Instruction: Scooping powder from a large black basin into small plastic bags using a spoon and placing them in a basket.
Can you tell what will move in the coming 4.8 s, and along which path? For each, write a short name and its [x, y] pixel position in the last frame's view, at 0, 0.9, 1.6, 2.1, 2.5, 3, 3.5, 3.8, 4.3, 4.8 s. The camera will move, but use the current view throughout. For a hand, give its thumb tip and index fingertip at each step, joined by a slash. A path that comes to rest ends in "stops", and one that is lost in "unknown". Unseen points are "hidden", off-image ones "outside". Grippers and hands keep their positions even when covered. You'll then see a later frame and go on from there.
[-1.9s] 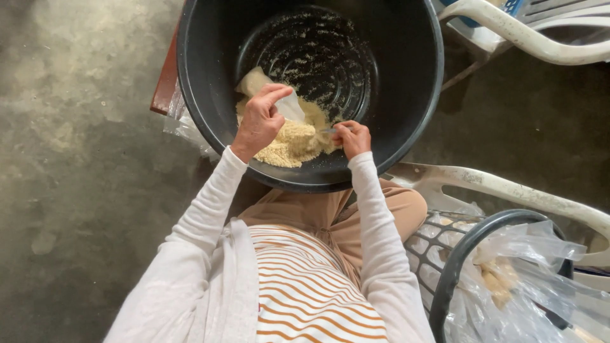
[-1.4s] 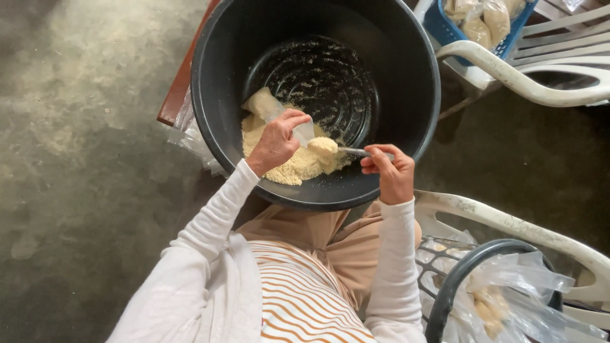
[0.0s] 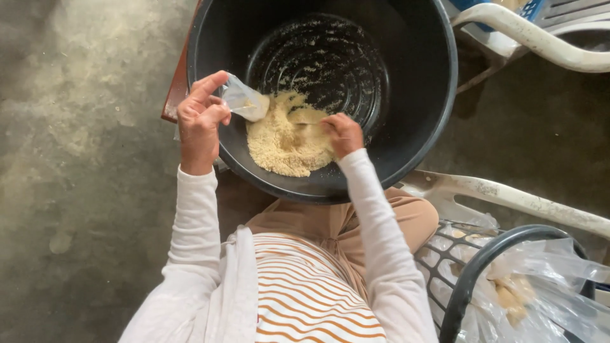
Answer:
metal spoon: [315, 123] [313, 92] [321, 133] [355, 119] [313, 105] [338, 157] [337, 154] [331, 165] [330, 173] [330, 173]
small clear plastic bag: [244, 99] [241, 95] [282, 99] [275, 112] [272, 103] [244, 79] [274, 87] [296, 89] [316, 125] [353, 127]
left hand: [228, 107]/[227, 77] [222, 110]/[217, 74] [268, 117]/[280, 80] [289, 128]/[304, 98] [261, 112]/[272, 77] [219, 75]/[228, 36] [250, 80]/[258, 34] [277, 87]/[288, 41] [305, 119]/[327, 86] [295, 143]/[302, 120]
right hand: [324, 123]/[323, 121] [322, 96]/[321, 95] [338, 128]/[336, 128] [384, 124]/[378, 119] [334, 130]/[326, 124] [345, 167]/[343, 163] [339, 168]/[340, 164] [325, 181]/[333, 178] [319, 107]/[334, 104] [368, 113]/[380, 125]

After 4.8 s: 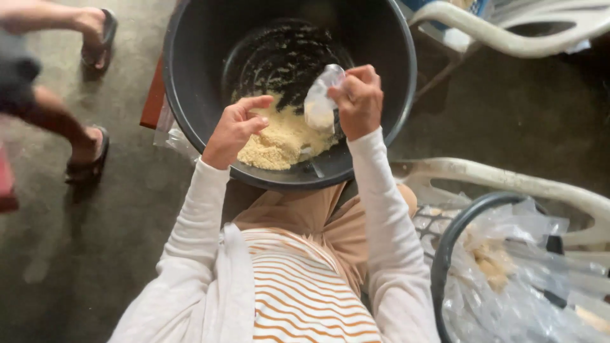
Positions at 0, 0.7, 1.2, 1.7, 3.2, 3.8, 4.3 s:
small clear plastic bag: [322, 98] [277, 142] [478, 193] [604, 300] [591, 281] [540, 269] hidden
left hand: [270, 119]/[275, 98] [283, 133]/[282, 125] [511, 171]/[495, 178] [579, 284]/[598, 287] [598, 280]/[594, 284] [511, 274]/[529, 266] [373, 192]/[380, 174]
right hand: [335, 84]/[346, 94] [381, 224]/[385, 206] [511, 342]/outside [513, 337]/[509, 335] outside/[517, 340] [502, 338]/[501, 339] outside

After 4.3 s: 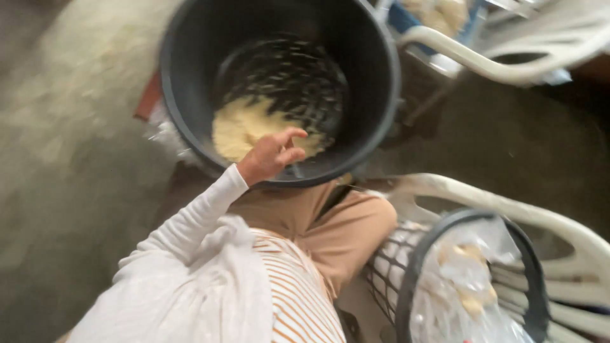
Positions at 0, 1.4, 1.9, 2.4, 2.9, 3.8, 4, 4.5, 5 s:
small clear plastic bag: hidden hidden hidden [10, 113] [158, 167] [191, 152] [198, 153] [210, 153] [224, 140]
left hand: [304, 153]/[308, 135] [102, 120]/[101, 120] [78, 120]/[77, 117] [4, 111]/[4, 109] [41, 134]/[52, 134] [253, 176]/[243, 147] [252, 171]/[247, 149] [255, 166]/[251, 153] [245, 154]/[241, 148]
right hand: [465, 306]/[479, 297] [312, 166]/[316, 158] [317, 165]/[321, 158] [281, 154]/[281, 145] [235, 147]/[232, 135] [251, 162]/[252, 160] [257, 161]/[258, 158] [263, 159]/[270, 153] [258, 160]/[262, 156]

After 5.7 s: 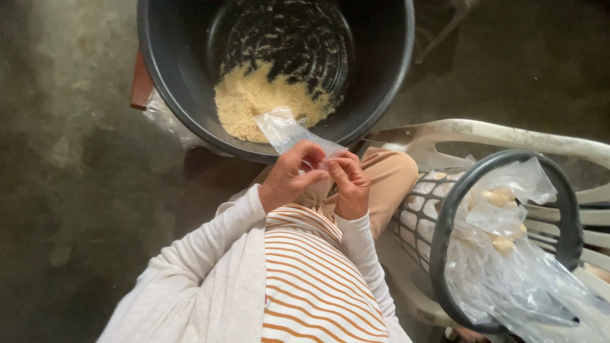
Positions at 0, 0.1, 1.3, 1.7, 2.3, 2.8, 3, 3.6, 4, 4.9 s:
metal spoon: [304, 122] hidden hidden hidden hidden hidden hidden hidden [303, 132] [299, 108]
small clear plastic bag: [295, 137] [294, 137] [296, 140] [296, 141] [298, 139] [293, 137] [292, 137] [292, 133] [210, 74] [212, 79]
left hand: [327, 170]/[324, 156] [329, 172]/[327, 159] [310, 156]/[308, 146] [308, 158]/[310, 150] [313, 163]/[311, 153] [314, 165]/[307, 149] [312, 164]/[305, 148] [276, 139]/[287, 141] [152, 81]/[171, 62] [232, 104]/[241, 100]
right hand: [331, 161]/[330, 164] [328, 162]/[329, 165] [319, 161]/[322, 157] [326, 160]/[327, 159] [319, 161]/[324, 161] [316, 161]/[317, 164] [316, 163]/[317, 166] [310, 154]/[316, 157] [298, 139]/[310, 130] [301, 99]/[299, 100]

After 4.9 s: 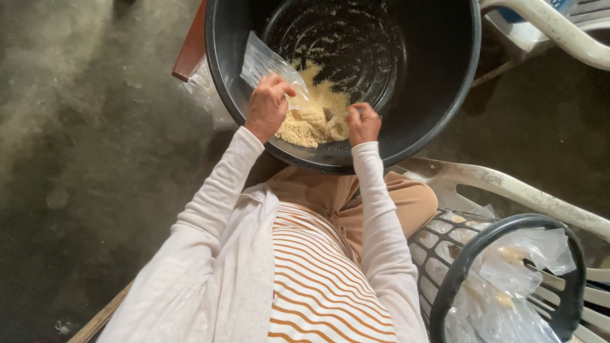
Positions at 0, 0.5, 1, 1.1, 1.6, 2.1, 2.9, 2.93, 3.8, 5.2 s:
metal spoon: [341, 116] [360, 127] [328, 108] [329, 108] [348, 131] [364, 120] [357, 102] [357, 102] [342, 116] [276, 100]
small clear plastic bag: [270, 71] [281, 73] [287, 85] [287, 88] [263, 45] [300, 73] [274, 45] [269, 42] [292, 56] [258, 30]
left hand: [282, 99]/[292, 97] [301, 101]/[309, 97] [312, 108]/[330, 92] [300, 99]/[318, 82] [242, 47]/[261, 23] [305, 93]/[323, 77] [258, 46]/[271, 22] [253, 43]/[266, 18] [272, 58]/[290, 34] [237, 33]/outside
right hand: [349, 109]/[346, 109] [380, 132]/[378, 126] [339, 115]/[334, 109] [340, 114]/[333, 109] [361, 117]/[355, 121] [391, 116]/[385, 115] [376, 95]/[371, 98] [373, 96]/[369, 100] [353, 110]/[349, 112] [281, 108]/[280, 106]

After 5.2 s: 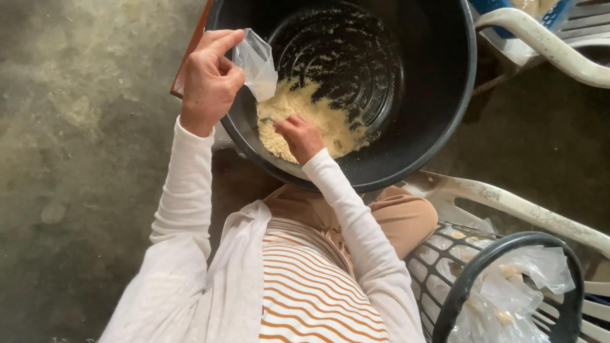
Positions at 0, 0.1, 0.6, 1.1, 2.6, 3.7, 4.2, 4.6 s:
metal spoon: [274, 123] [277, 131] [329, 106] [335, 139] [341, 143] [351, 120] [336, 139] [374, 121]
small clear plastic bag: [256, 65] [250, 62] [288, 86] [296, 100] [292, 105] [264, 69] [297, 98] [296, 99]
left hand: [235, 68]/[242, 32] [229, 64]/[235, 27] [267, 87]/[285, 64] [289, 107]/[310, 96] [293, 123]/[312, 111] [251, 76]/[259, 41] [283, 108]/[301, 81] [302, 115]/[325, 92]
right hand: [280, 131]/[278, 129] [283, 143]/[284, 142] [338, 106]/[334, 106] [352, 134]/[348, 135] [358, 139]/[354, 139] [366, 118]/[363, 117] [353, 134]/[350, 134] [404, 119]/[397, 118]

